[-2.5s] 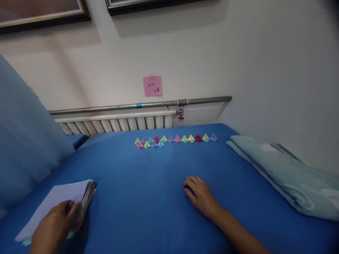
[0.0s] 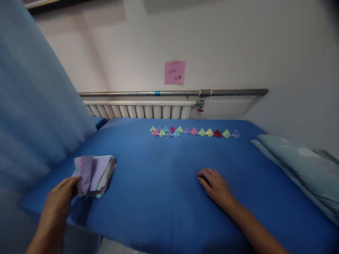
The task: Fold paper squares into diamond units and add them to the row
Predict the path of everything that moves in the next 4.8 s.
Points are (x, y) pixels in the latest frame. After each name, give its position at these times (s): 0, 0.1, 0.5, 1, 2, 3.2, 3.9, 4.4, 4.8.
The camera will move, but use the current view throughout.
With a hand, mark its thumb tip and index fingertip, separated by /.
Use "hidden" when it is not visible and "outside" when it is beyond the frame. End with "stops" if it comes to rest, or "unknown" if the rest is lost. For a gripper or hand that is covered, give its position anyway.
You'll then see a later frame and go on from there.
lavender paper square: hidden (91, 171) (74, 165) (135, 169) (181, 195) (136, 199) stops
light blue paper square: hidden hidden (81, 174) (127, 184) (183, 208) (217, 216) (215, 213) (215, 220) (213, 220)
right hand: (204, 176)/(202, 179) (202, 178)/(201, 179) (200, 178)/(199, 177) (175, 191)/(170, 177) (205, 208)/(206, 215) (251, 241)/(244, 237) (236, 220)/(228, 203) (237, 235)/(230, 232) (248, 253)/(234, 236)

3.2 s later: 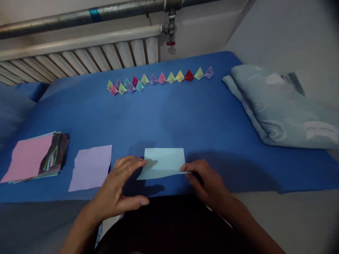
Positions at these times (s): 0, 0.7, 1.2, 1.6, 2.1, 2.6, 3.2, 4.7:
light blue paper square: (163, 163) (166, 159) (164, 165) (162, 165) (161, 162) (160, 161) (165, 166) (174, 168)
left hand: (146, 191)/(147, 162) (151, 161)/(153, 151) (167, 177)/(170, 170) (161, 177)/(167, 176) (164, 175)/(166, 173) (162, 170)/(162, 172) (148, 159)/(147, 154) (158, 159)/(155, 163)
right hand: (190, 172)/(184, 171) (184, 159)/(180, 147) (180, 170)/(176, 169) (186, 181)/(177, 172) (184, 170)/(181, 169) (184, 165)/(185, 169) (191, 167)/(182, 168) (180, 187)/(172, 187)

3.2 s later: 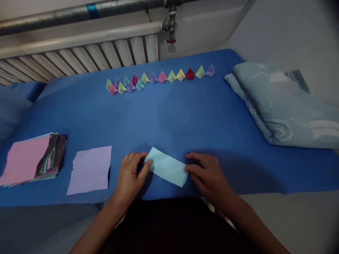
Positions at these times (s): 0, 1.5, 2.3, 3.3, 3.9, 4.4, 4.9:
light blue paper square: (167, 167) (176, 169) (179, 172) stops
left hand: (149, 160)/(148, 155) (159, 160)/(157, 165) (160, 160)/(156, 159) (176, 194)/(193, 189) (182, 199)/(190, 189) (183, 198)/(184, 188) (181, 189)/(184, 184)
right hand: (194, 168)/(185, 169) (183, 189)/(174, 190) (194, 223)/(183, 198) (214, 185)/(203, 175) (199, 177)/(193, 162) (204, 176)/(191, 166) (209, 172)/(202, 172)

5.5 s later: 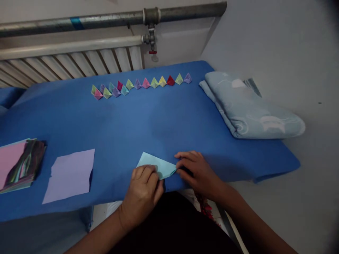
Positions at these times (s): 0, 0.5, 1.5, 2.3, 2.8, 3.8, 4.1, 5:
light blue paper square: (157, 166) (158, 164) (155, 165) (152, 164) (154, 175) (154, 174) (154, 174) (153, 167)
left hand: (160, 178)/(161, 179) (158, 174)/(158, 178) (154, 182)/(162, 174) (148, 176)/(152, 174) (147, 173)/(146, 181) (143, 174)/(153, 174) (145, 187)/(152, 177) (144, 176)/(147, 175)
right hand: (180, 168)/(177, 170) (177, 165)/(178, 168) (177, 168)/(172, 162) (177, 159)/(174, 150) (152, 167)/(150, 161) (154, 161)/(148, 149) (163, 168)/(157, 162) (169, 179)/(167, 180)

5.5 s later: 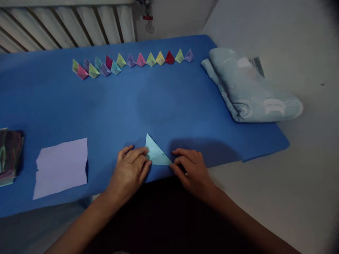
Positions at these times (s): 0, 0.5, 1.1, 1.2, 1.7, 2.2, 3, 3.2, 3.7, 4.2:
light blue paper square: (156, 153) (155, 153) (154, 153) (153, 150) (153, 151) (155, 154) (152, 158) (152, 161) (150, 171) (143, 180)
left hand: (149, 160)/(149, 162) (149, 158)/(149, 161) (144, 160)/(154, 156) (144, 161)/(153, 155) (147, 168)/(154, 156) (153, 175)/(152, 157) (144, 161)/(144, 151) (139, 162)/(137, 149) (141, 171)/(139, 168) (128, 181)/(127, 181)
right hand: (174, 163)/(175, 166) (174, 162)/(175, 167) (169, 169)/(160, 165) (164, 173)/(155, 164) (161, 177)/(157, 156) (170, 180)/(166, 162) (162, 166)/(157, 154) (160, 169)/(157, 159) (159, 182)/(157, 170) (157, 179)/(155, 171)

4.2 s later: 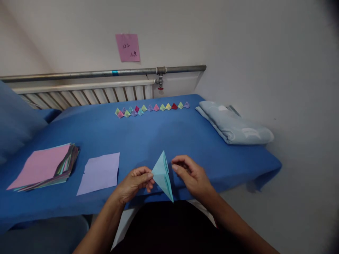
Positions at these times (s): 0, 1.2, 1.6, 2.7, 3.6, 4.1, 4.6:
light blue paper square: (163, 175) (165, 181) (168, 177) (164, 172) (162, 177) (161, 182) (161, 177)
left hand: (154, 173)/(151, 177) (157, 177)/(154, 182) (162, 171)/(159, 169) (157, 170)/(158, 165) (161, 169)/(154, 163) (160, 166)/(158, 173) (158, 162)/(158, 168)
right hand: (174, 165)/(172, 163) (163, 177)/(161, 164) (162, 173)/(163, 171) (169, 167)/(163, 162) (166, 173)/(165, 161) (164, 177)/(162, 170) (166, 175)/(163, 164)

